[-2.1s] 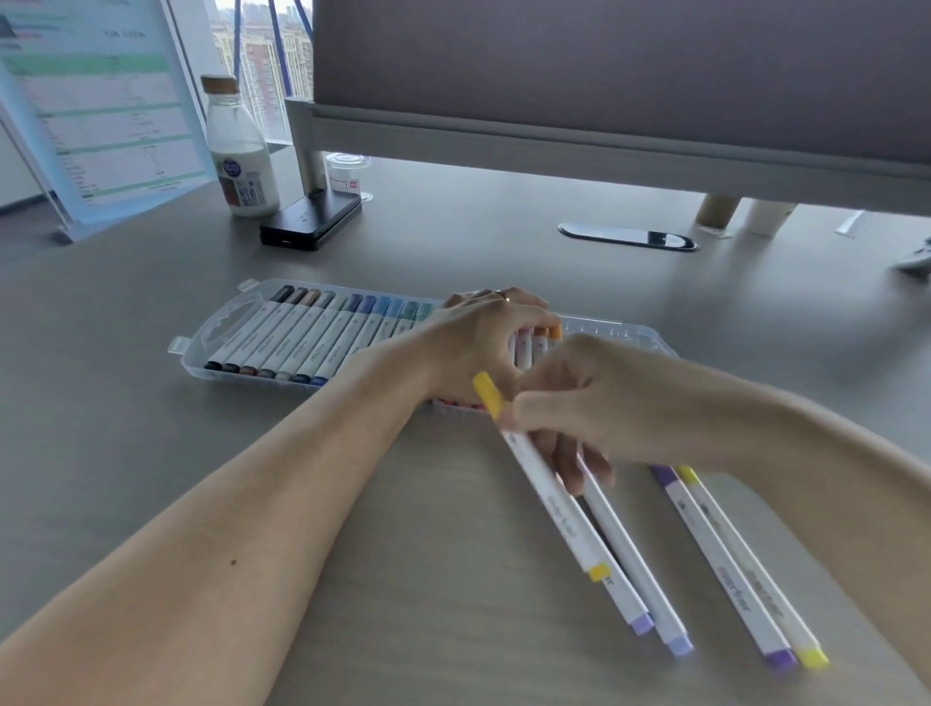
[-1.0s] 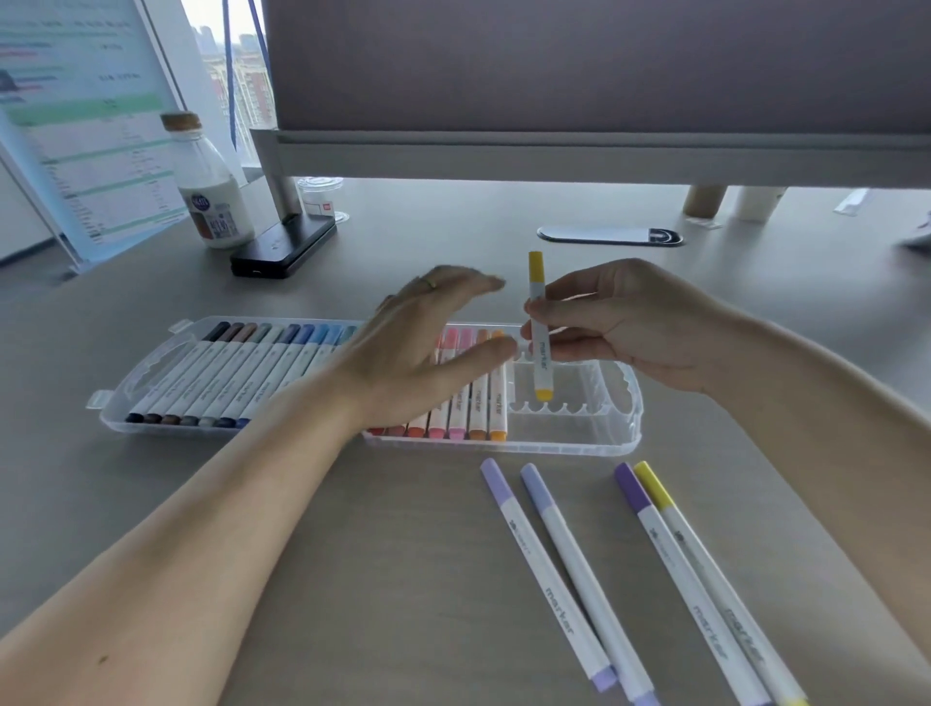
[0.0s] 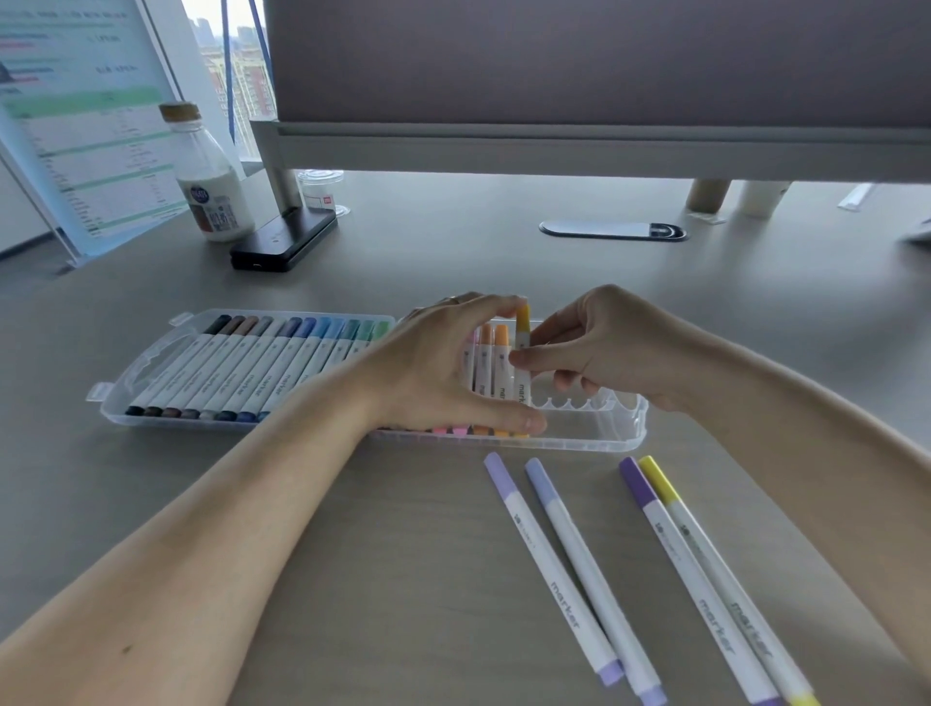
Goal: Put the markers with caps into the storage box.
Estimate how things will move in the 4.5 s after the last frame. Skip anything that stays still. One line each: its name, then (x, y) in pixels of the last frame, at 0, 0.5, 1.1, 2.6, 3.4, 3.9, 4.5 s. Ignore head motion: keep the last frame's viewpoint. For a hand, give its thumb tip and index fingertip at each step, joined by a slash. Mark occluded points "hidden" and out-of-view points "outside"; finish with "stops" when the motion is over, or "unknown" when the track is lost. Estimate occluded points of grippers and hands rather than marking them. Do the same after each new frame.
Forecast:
lemon-yellow capped marker: (727, 581) (727, 581) (727, 581) (727, 581) (726, 583) (687, 509) (563, 335)
left hand: (541, 424)/(528, 300) (545, 425)/(521, 316) (541, 417)/(522, 329) (551, 427)/(525, 327) (558, 422)/(527, 320) (561, 422)/(528, 322) (552, 418)/(529, 318)
right hand: (506, 356)/(516, 367) (502, 368)/(527, 386) (504, 371)/(533, 391) (539, 369)/(571, 393) (651, 510)/(720, 541) (644, 428)/(664, 472) (546, 303)/(545, 316)

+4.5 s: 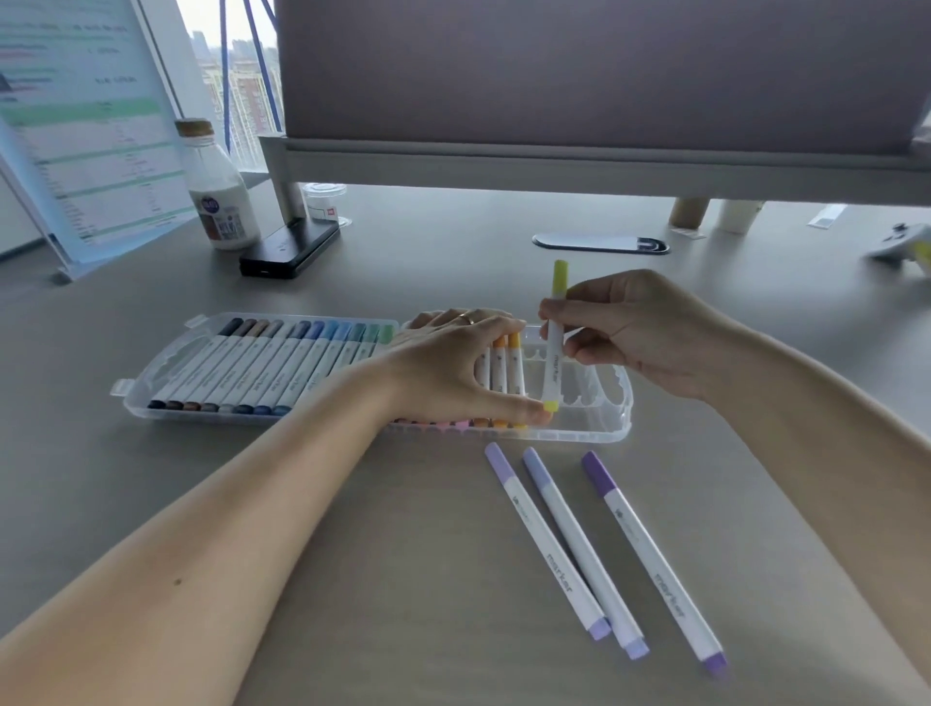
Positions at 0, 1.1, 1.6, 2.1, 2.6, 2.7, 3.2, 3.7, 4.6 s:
lemon-yellow capped marker: (556, 336) (538, 360) (536, 366) (534, 374) stops
dark purple capped marker: (655, 563) (655, 563) (655, 563) (655, 563) (655, 563) (655, 563) (655, 563) (652, 561) (568, 322)
left hand: (545, 412)/(524, 322) (555, 390)/(533, 290) (555, 410)/(536, 298) (553, 410)/(531, 314) (553, 413)/(530, 336) (552, 411)/(531, 335) (554, 414)/(533, 332) (558, 408)/(531, 334) (554, 405)/(532, 333)
right hand: (540, 307)/(538, 319) (520, 329)/(533, 355) (522, 344)/(530, 363) (524, 367)/(538, 380) (523, 376)/(545, 390) (523, 376)/(545, 390) (526, 353)/(559, 381) (569, 464)/(637, 487) (562, 293)/(556, 302)

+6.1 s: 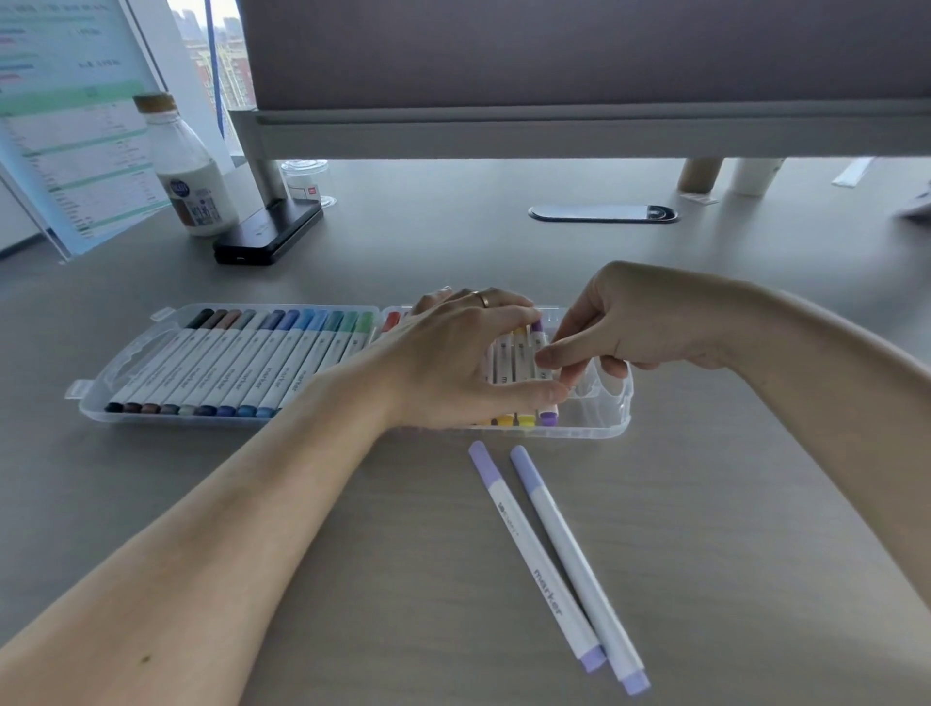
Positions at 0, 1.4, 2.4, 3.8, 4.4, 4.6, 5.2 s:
lilac capped marker: (537, 556) (537, 556) (535, 557) (557, 330) (551, 364) (551, 370) (553, 377)
left hand: (568, 390)/(542, 318) (565, 396)/(544, 318) (535, 391)/(543, 321) (538, 302)/(525, 241) (571, 412)/(551, 293) (571, 410)/(548, 306) (568, 400)/(548, 311)
right hand: (532, 356)/(552, 374) (530, 284)/(579, 329) (473, 475)/(539, 482) (544, 287)/(552, 300) (533, 331)/(548, 342) (537, 353)/(552, 340) (539, 372)/(549, 303)

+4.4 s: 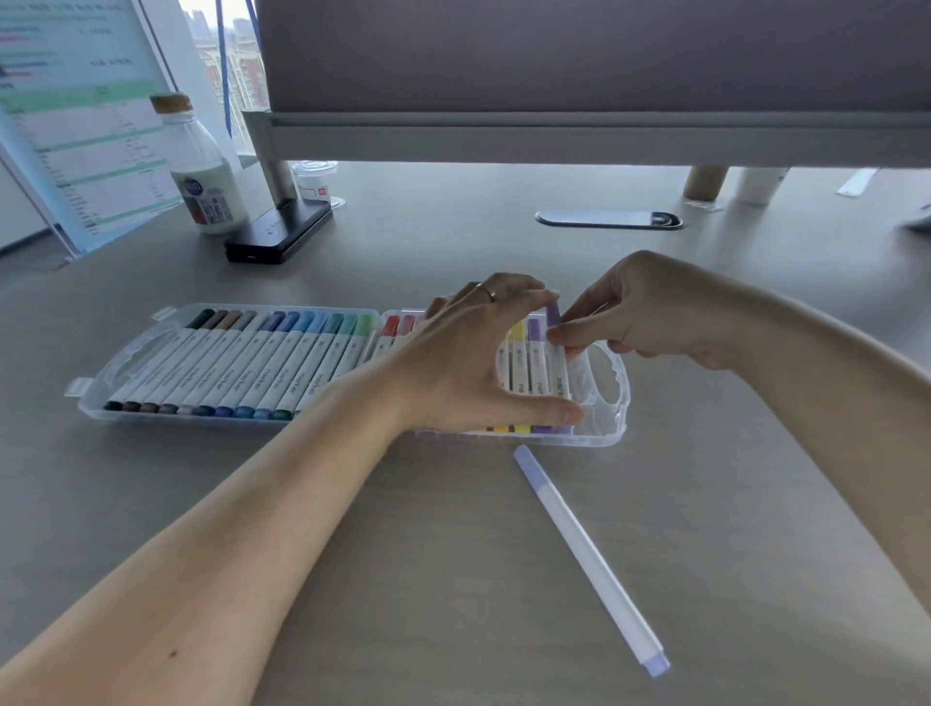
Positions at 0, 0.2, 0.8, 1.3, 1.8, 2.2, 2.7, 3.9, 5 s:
lilac capped marker: (559, 365) (558, 371) (560, 378) (560, 379) (559, 379) (552, 391) stops
pale periwinkle capped marker: (591, 560) (591, 560) (591, 560) (591, 560) (591, 560) (591, 560) (591, 560) (602, 335) (576, 367)
left hand: (577, 413)/(559, 296) (577, 411)/(555, 309) (575, 401)/(555, 314) (577, 407)/(557, 321) (575, 407)/(557, 323) (576, 406)/(557, 323) (572, 383)/(556, 319) (575, 403)/(552, 333) (594, 427)/(578, 276)
right hand: (540, 333)/(555, 344) (544, 354)/(558, 342) (545, 374)/(556, 306) (543, 378)/(549, 311) (544, 377)/(549, 303) (559, 377)/(597, 377) (514, 527)/(594, 500) (593, 294)/(572, 319) (583, 328)/(557, 347)

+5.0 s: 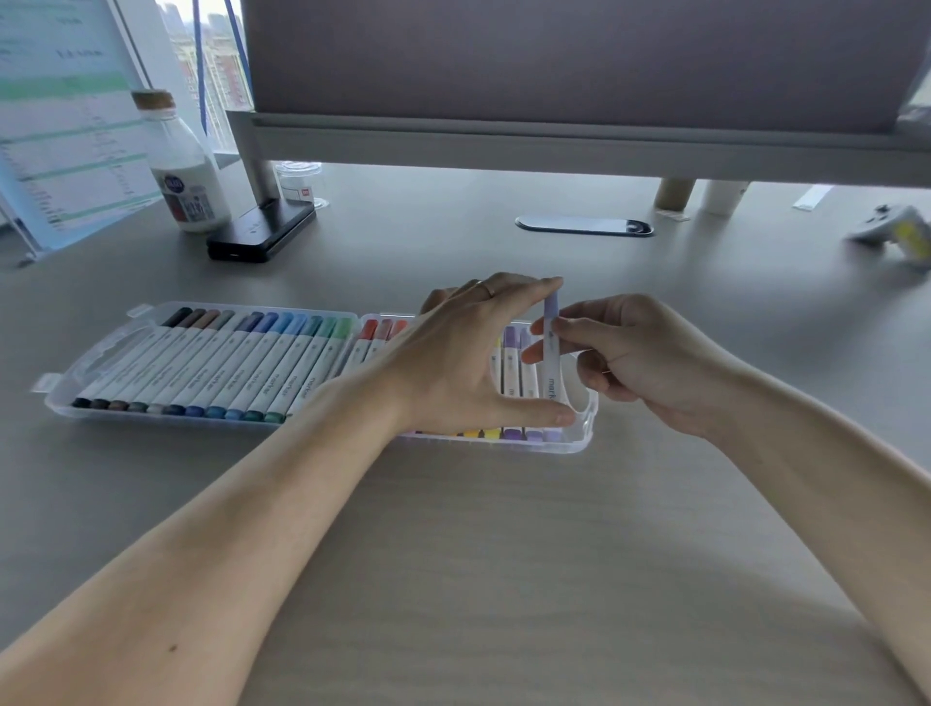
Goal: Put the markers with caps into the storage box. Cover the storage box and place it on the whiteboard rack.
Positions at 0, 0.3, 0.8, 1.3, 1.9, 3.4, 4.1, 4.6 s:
pale periwinkle capped marker: (553, 362) (551, 374) (549, 387) (548, 392) (543, 394) (493, 534) stops
clear plastic hinged marker box: (336, 373) (336, 373) (336, 373) (336, 373) (336, 373) (332, 376) (325, 370) (374, 365)
left hand: (570, 417)/(555, 277) (569, 420)/(553, 292) (574, 423)/(547, 331) (568, 427)/(543, 329) (566, 427)/(543, 330) (240, 300)/(212, 290) (112, 205)/(117, 178) (365, 40)/(389, 78)
right hand: (560, 326)/(535, 343) (547, 335)/(539, 329) (539, 367)/(546, 323) (537, 378)/(546, 324) (541, 387)/(543, 327) (561, 337)/(565, 324) (600, 377)/(598, 302) (592, 387)/(589, 341)

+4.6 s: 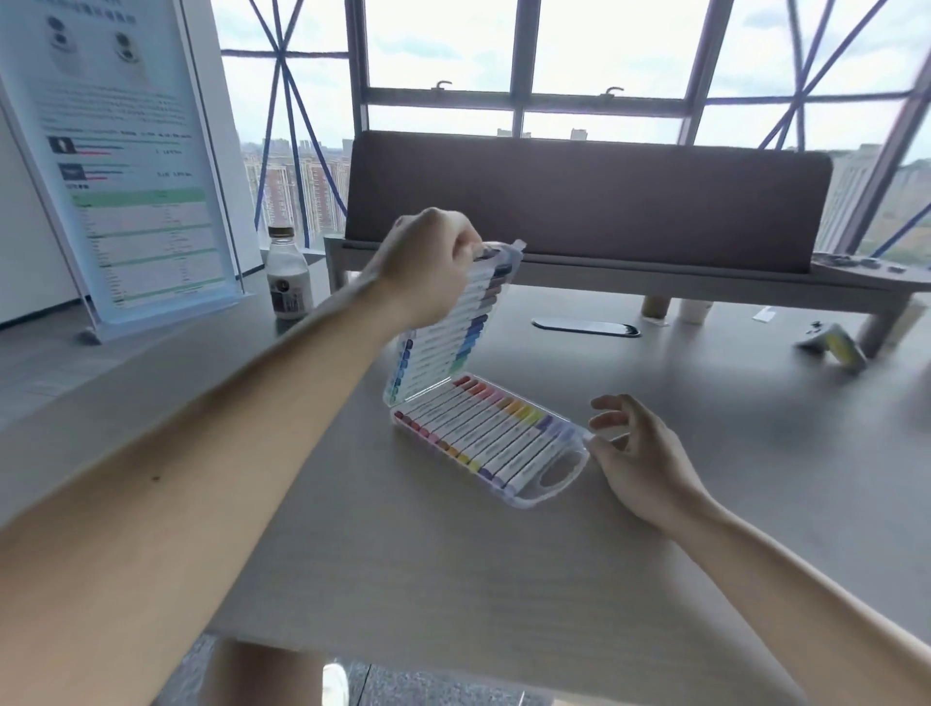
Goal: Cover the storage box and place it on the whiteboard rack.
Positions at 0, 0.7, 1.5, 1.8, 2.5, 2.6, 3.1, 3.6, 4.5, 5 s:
clear plastic hinged marker box: (468, 402) (511, 399) (513, 395) (515, 396) (511, 363) (506, 362) (518, 373) (518, 373) (508, 375) (508, 374)
left hand: (466, 235)/(473, 249) (490, 364)/(506, 361) (496, 432)/(498, 431) (498, 440)/(497, 437) (482, 373)/(492, 362) (466, 369)/(483, 360) (477, 388)/(494, 378) (493, 393)/(502, 384) (495, 399)/(487, 408) (494, 396)/(487, 405)
right hand: (592, 438)/(589, 406) (539, 383)/(546, 345) (528, 431)/(524, 435) (528, 435)/(525, 439) (532, 386)/(533, 380) (534, 386)/(535, 380) (539, 395)/(545, 393) (535, 396)/(535, 395) (552, 409)/(533, 404) (546, 406)/(534, 391)

